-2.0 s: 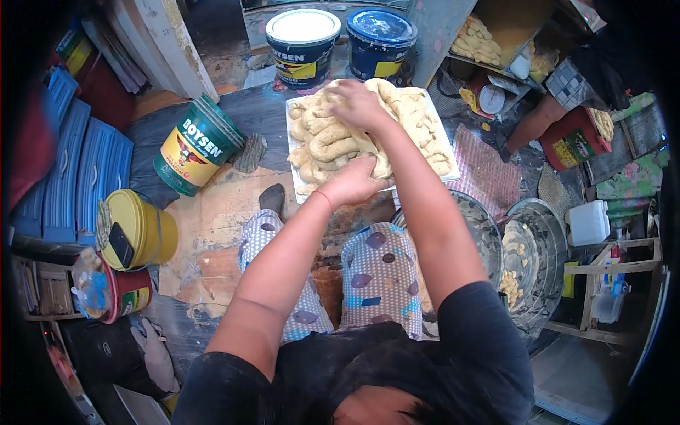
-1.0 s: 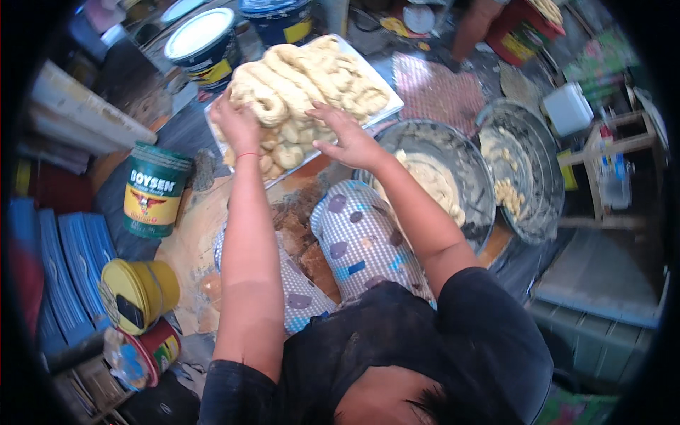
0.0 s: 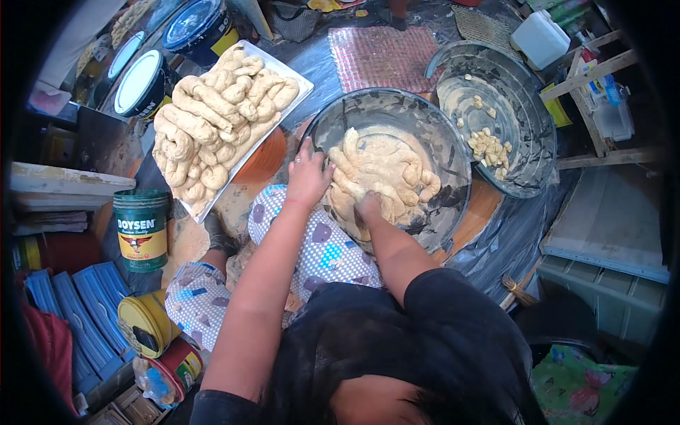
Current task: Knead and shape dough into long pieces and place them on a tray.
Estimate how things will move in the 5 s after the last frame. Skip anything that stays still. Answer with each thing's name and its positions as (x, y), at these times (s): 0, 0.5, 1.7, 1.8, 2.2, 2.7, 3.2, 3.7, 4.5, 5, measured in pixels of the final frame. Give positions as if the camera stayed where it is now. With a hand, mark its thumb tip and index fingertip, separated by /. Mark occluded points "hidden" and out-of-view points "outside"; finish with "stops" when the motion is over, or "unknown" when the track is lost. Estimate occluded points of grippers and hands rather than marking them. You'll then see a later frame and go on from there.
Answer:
long dough rope: (361, 191) (361, 191) (413, 87) (403, 93) (404, 48) (337, 166) (372, 172) (376, 185) (366, 195) (378, 118)
left hand: (333, 164)/(324, 154) (336, 159)/(327, 154) (354, 194)/(354, 155) (358, 195)/(356, 153) (348, 160)/(349, 145) (339, 141)/(341, 149) (331, 133)/(337, 143) (338, 146)/(337, 139) (344, 186)/(354, 160) (345, 153)/(350, 146)
right hand: (360, 201)/(368, 193) (363, 177)/(360, 175) (462, 103)/(408, 78) (454, 106)/(395, 82) (436, 50)/(389, 47) (348, 197)/(346, 169) (422, 165)/(417, 164) (396, 194)/(395, 200) (378, 195)/(373, 188) (391, 118)/(391, 110)

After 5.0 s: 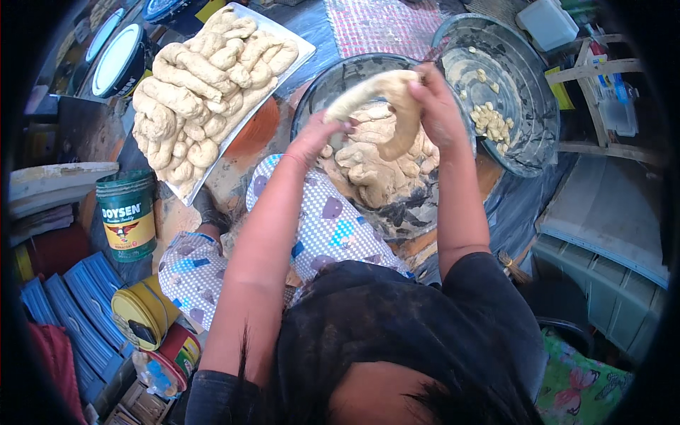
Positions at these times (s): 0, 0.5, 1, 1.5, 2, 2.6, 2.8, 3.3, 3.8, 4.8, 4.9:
long dough rope: (388, 87) (338, 149) (343, 147) (354, 129) (384, 117) (321, 44) (234, 68) (210, 61) (187, 96) (208, 72) (214, 65)
left hand: (349, 124)/(353, 116) (340, 149)/(341, 136) (342, 154)/(351, 133) (348, 138)/(353, 113) (351, 103)/(367, 102) unknown
right hand: (405, 89)/(404, 80) (327, 177)/(323, 163) (370, 203)/(365, 199) (356, 147)/(346, 112) (369, 85)/(370, 73) (324, 145)/(327, 134) (329, 135)/(327, 129) outside (181, 33)/(180, 29) (187, 53)/(192, 32) (229, 25)/(240, 10)

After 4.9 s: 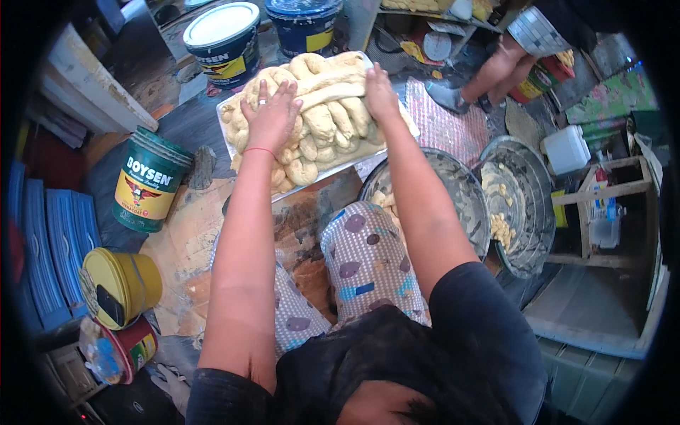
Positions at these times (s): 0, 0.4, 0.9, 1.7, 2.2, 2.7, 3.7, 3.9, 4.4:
long dough rope: (319, 96) (309, 93) (309, 93) (309, 93) (320, 94) (283, 112) (303, 96) stops
left hand: (298, 100)/(293, 82) (297, 117)/(290, 89) (315, 128)/(309, 93) (281, 92)/(274, 76) (302, 104)/(295, 80) (331, 108)/(321, 80) (312, 116)/(303, 85) (383, 181)/(381, 150) (404, 200)/(398, 186)
right hand: (366, 74)/(372, 65) (412, 185)/(411, 183) (363, 247)/(364, 232) (373, 138)/(372, 136) (350, 56)/(345, 51) (355, 79)/(343, 62) (384, 107)/(395, 93) (423, 209)/(429, 199) (374, 254)/(373, 246)

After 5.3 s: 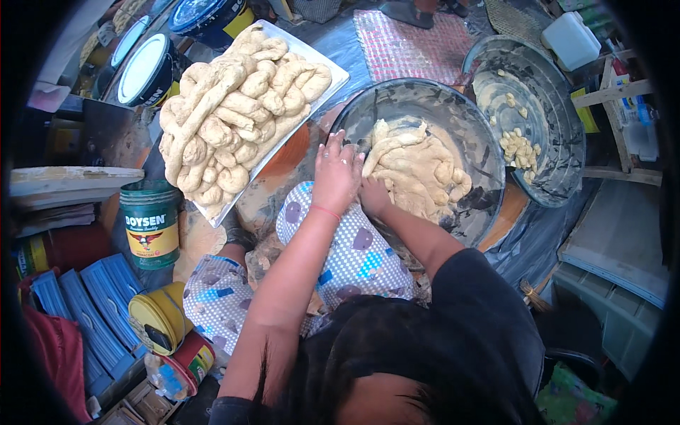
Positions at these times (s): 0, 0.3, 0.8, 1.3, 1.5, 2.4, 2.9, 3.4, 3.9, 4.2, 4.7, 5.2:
long dough rope: (374, 165) (379, 175) (382, 166) (384, 172) (381, 184) (358, 122) (102, 157) (138, 161) (150, 144) (156, 139) (146, 149) (164, 116)
left hand: (360, 155)/(352, 146) (366, 155)/(357, 147) (366, 155)/(357, 146) (368, 154)/(360, 145) (366, 156)/(355, 146) (296, 126)/(297, 122) (85, 200)/(85, 191) (102, 192)/(101, 193) (122, 166)/(108, 170) (131, 156)/(115, 159) (133, 149)/(123, 147) (166, 135)/(147, 133)
right hand: (359, 197)/(363, 193) (388, 171)/(390, 165) (399, 164)/(409, 148) (403, 160)/(402, 148) (406, 186)/(409, 175) (538, 78)/outside (204, 60)/(199, 45) (211, 56)/(205, 47) (215, 63)/(212, 58) (222, 74)/(214, 73) (183, 86)/(181, 68) (172, 63)/(165, 52)

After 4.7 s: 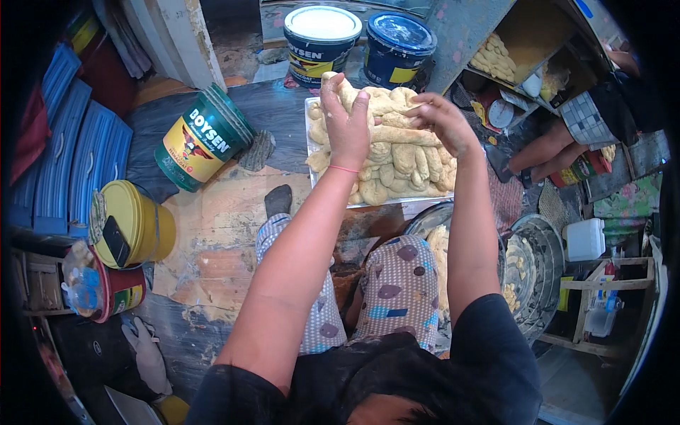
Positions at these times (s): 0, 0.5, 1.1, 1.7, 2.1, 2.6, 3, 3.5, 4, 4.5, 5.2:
long dough rope: (377, 106) (393, 101) (386, 99) (386, 102) (368, 108) (396, 105) (401, 107) (401, 107) (401, 107) (382, 105) (361, 102)
left hand: (367, 91)/(346, 73) (359, 105)/(340, 83) (347, 101)/(334, 91) (336, 107)/(337, 96) (315, 88)/(341, 99) (330, 103)/(332, 99) (343, 101)/(338, 96) (358, 96)/(353, 93) (339, 93)/(342, 92) (328, 97)/(341, 97) (335, 92)/(349, 94)
right hand: (425, 104)/(422, 87) (430, 81)/(425, 64) (436, 96)/(439, 90) (437, 105)/(436, 102) (380, 91)/(394, 78) (416, 182)/(418, 159) (436, 297)/(439, 300) (450, 256)/(458, 253) (429, 255)/(430, 254) (439, 161)/(434, 157) (360, 96)/(368, 81)

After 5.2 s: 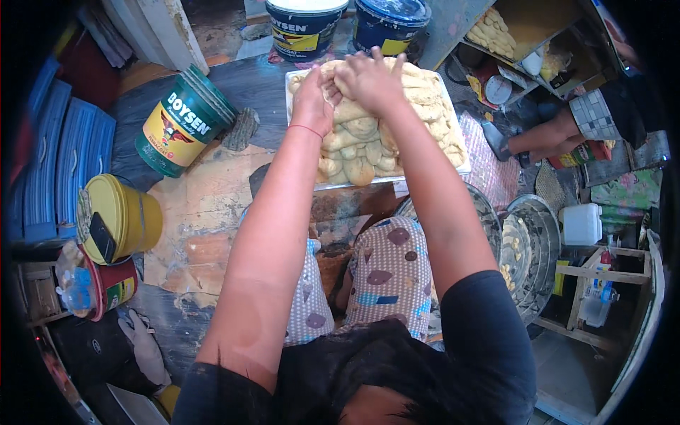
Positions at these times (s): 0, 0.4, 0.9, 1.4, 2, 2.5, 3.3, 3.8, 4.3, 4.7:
long dough rope: (345, 76) (378, 75) stops
thick dough strip: hidden hidden (441, 249) (441, 249) (441, 249) (446, 251) (442, 247) (506, 259) (450, 242) (457, 240)
left hand: (316, 66)/(332, 68) (315, 86)/(309, 71) (415, 156)/(409, 124) (447, 243)/(437, 227) (443, 218)/(432, 222) (447, 219)/(436, 224) (445, 218)/(429, 219) (456, 248)/(446, 234) (459, 225)/(455, 231) (452, 215)/(447, 214)
right hand: (344, 70)/(354, 54) (345, 128)/(357, 93) (435, 264)/(449, 257) (387, 286)/(394, 283) (441, 259)/(459, 257) (440, 257)/(442, 251) (432, 252)/(433, 249) (506, 255)/(502, 247) (431, 265)/(440, 256) (446, 268)/(442, 271)

